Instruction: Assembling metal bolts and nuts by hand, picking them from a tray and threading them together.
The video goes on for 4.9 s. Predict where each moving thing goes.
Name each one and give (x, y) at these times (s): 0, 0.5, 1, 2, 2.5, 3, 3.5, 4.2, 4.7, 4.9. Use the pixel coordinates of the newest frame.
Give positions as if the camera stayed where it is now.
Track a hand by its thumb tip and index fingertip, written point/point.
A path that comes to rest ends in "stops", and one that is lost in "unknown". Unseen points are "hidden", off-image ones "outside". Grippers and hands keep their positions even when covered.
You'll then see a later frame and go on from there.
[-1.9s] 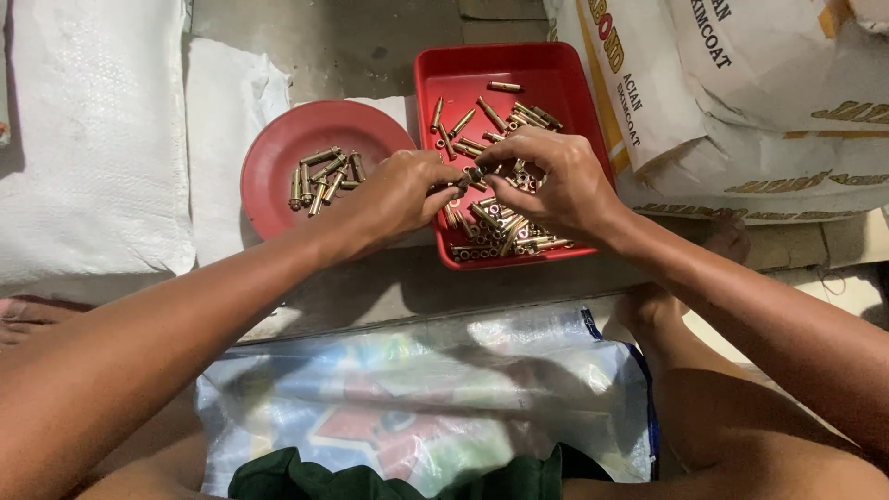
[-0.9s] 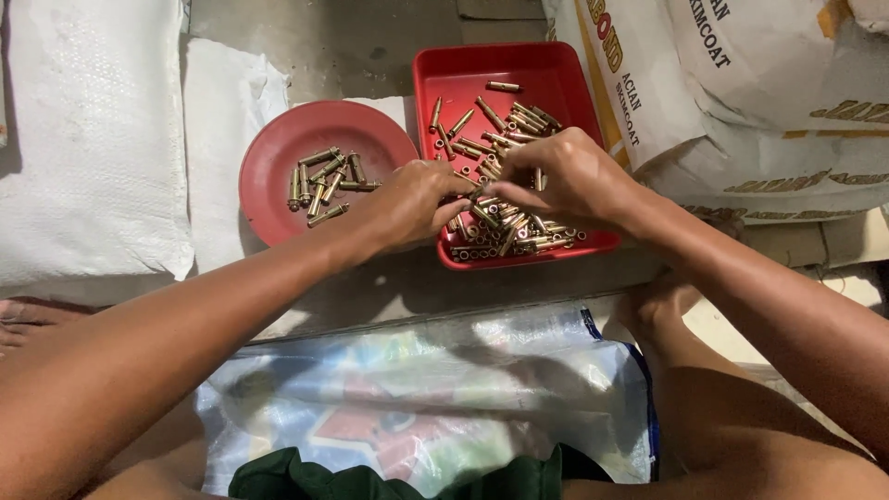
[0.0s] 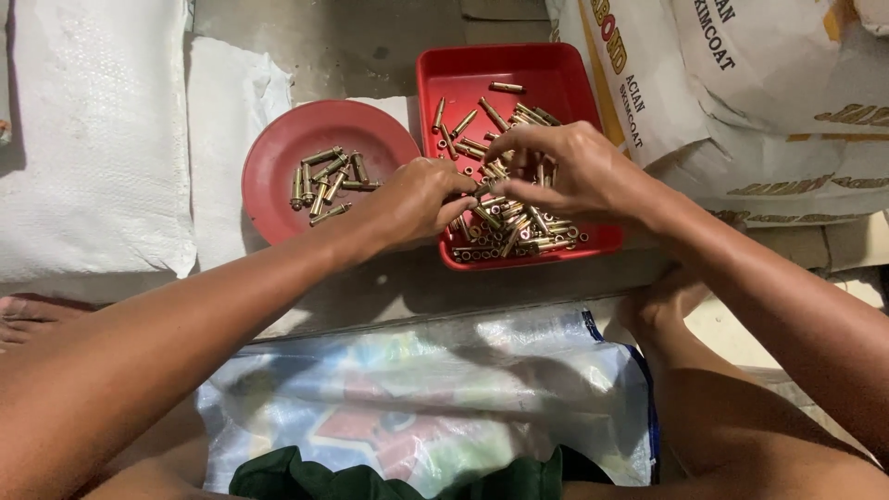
brass anchor bolt: (476, 190) (476, 190) (458, 154) (374, 163) (349, 177) (362, 172) (377, 166) stops
left hand: (465, 203)/(469, 200) (467, 203)/(471, 198) (444, 169)/(432, 167) (359, 185)/(370, 170) (357, 203)/(360, 158) (463, 206)/(470, 189) (470, 220)/(469, 195) (466, 204)/(466, 186) (490, 178)/(495, 159) (480, 170)/(483, 158)
right hand: (501, 181)/(496, 160) (508, 187)/(497, 177) (472, 162)/(469, 150) (396, 161)/(396, 154) (461, 164)/(458, 137) (526, 215)/(505, 181) (508, 212)/(501, 172) (522, 197)/(518, 179) (513, 171)/(500, 153) (504, 176)/(494, 165)

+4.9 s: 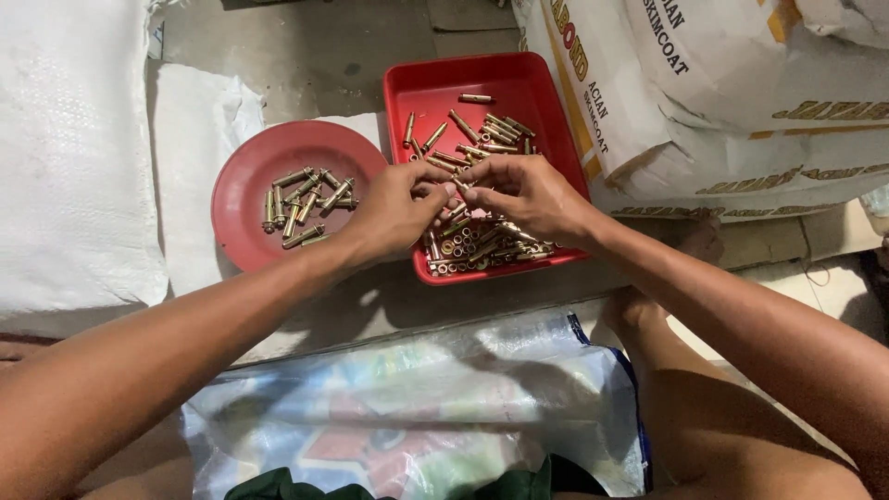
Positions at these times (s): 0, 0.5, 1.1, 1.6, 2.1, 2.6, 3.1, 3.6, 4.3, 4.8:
brass anchor bolt: (460, 186) (451, 203) (439, 178) (440, 204) (417, 185) (432, 211) (429, 206) (430, 209) (409, 185) (420, 205)
small metal washer: hidden hidden hidden hidden hidden hidden (456, 206) (437, 204) (417, 180) (428, 202)
left hand: (447, 192)/(451, 179) (447, 194)/(451, 216) (423, 170)/(433, 187) (445, 228)/(449, 227) (416, 206)/(416, 212) (425, 223)/(431, 211) (424, 225)/(434, 215) (423, 226)/(433, 222) (400, 200)/(401, 192) (408, 218)/(410, 215)
right hand: (469, 197)/(459, 187) (462, 203)/(455, 198) (458, 184)/(452, 171) (448, 193)/(458, 200) (455, 260)/(452, 245) (459, 253)/(454, 229) (464, 204)/(457, 208) (448, 202)/(445, 199) (470, 249)/(473, 236) (471, 257)/(465, 248)

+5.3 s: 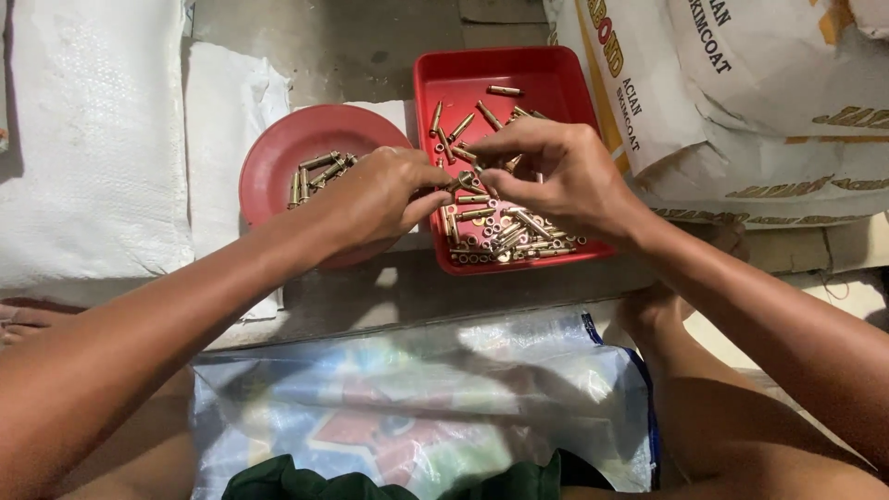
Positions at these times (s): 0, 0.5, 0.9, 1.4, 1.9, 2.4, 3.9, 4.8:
brass anchor bolt: (457, 182) (452, 188) (457, 192) (463, 188) (445, 175) (384, 191) stops
small metal washer: (464, 179) hidden hidden hidden (453, 170) hidden (402, 180) (404, 183)
small hex nut: (476, 171) (459, 185) (466, 189) (473, 183) (457, 165) (396, 180) (406, 178) (407, 182)
left hand: (442, 200)/(442, 197) (442, 206)/(437, 206) (444, 207)/(443, 206) (448, 203)/(456, 198) (423, 196)/(429, 196) (372, 215)/(383, 212) (350, 184)/(374, 178) (352, 184)/(376, 177)
right hand: (485, 182)/(475, 153) (482, 184)/(465, 181) (483, 181)/(488, 183) (489, 162)/(507, 185) (476, 149)/(470, 149) (402, 173)/(417, 191) (416, 169)/(417, 200) (404, 204)/(393, 178)

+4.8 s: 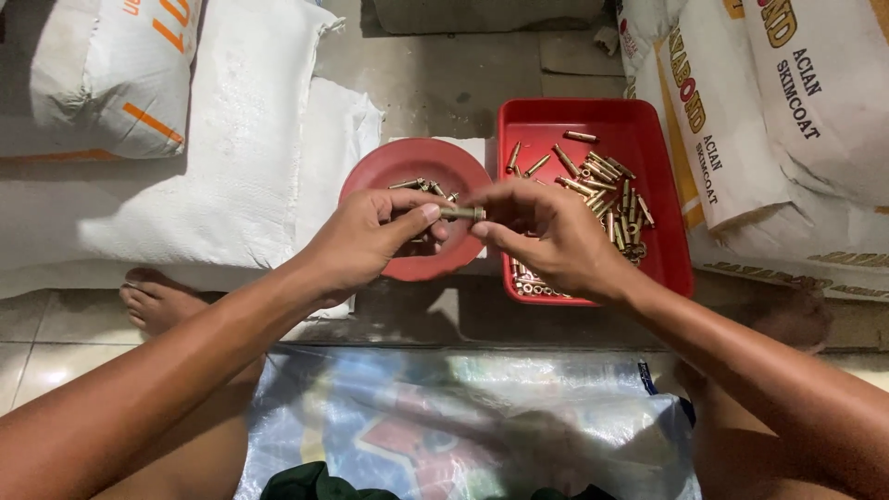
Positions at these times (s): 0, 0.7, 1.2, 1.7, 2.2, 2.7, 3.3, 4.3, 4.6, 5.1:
brass anchor bolt: (460, 212) (456, 214) (461, 217) (468, 219) (465, 220) (442, 221) (435, 227) (443, 226) hidden hidden
small hex nut: (481, 212) (480, 214) (482, 216) (487, 218) (486, 222) (463, 219) hidden hidden hidden hidden
brass anchor bolt: hidden hidden hidden hidden hidden hidden hidden hidden (546, 219) (559, 180)
left hand: (431, 210)/(451, 205) (445, 227)/(453, 204) (440, 222)/(449, 219) (442, 224)/(449, 215) (440, 223)/(449, 214) (427, 231)/(430, 218) (444, 239)/(452, 214) (520, 243)/(530, 227) (535, 239)/(544, 218) (517, 183)/(535, 171)
right hand: (476, 232)/(468, 207) (488, 212)/(480, 220) (490, 210)/(483, 225) (500, 196)/(496, 233) (487, 236)/(479, 214) (468, 217)/(461, 226) (547, 211)/(543, 189) (547, 258)/(555, 239) (567, 226)/(563, 221) (589, 184)/(583, 165)

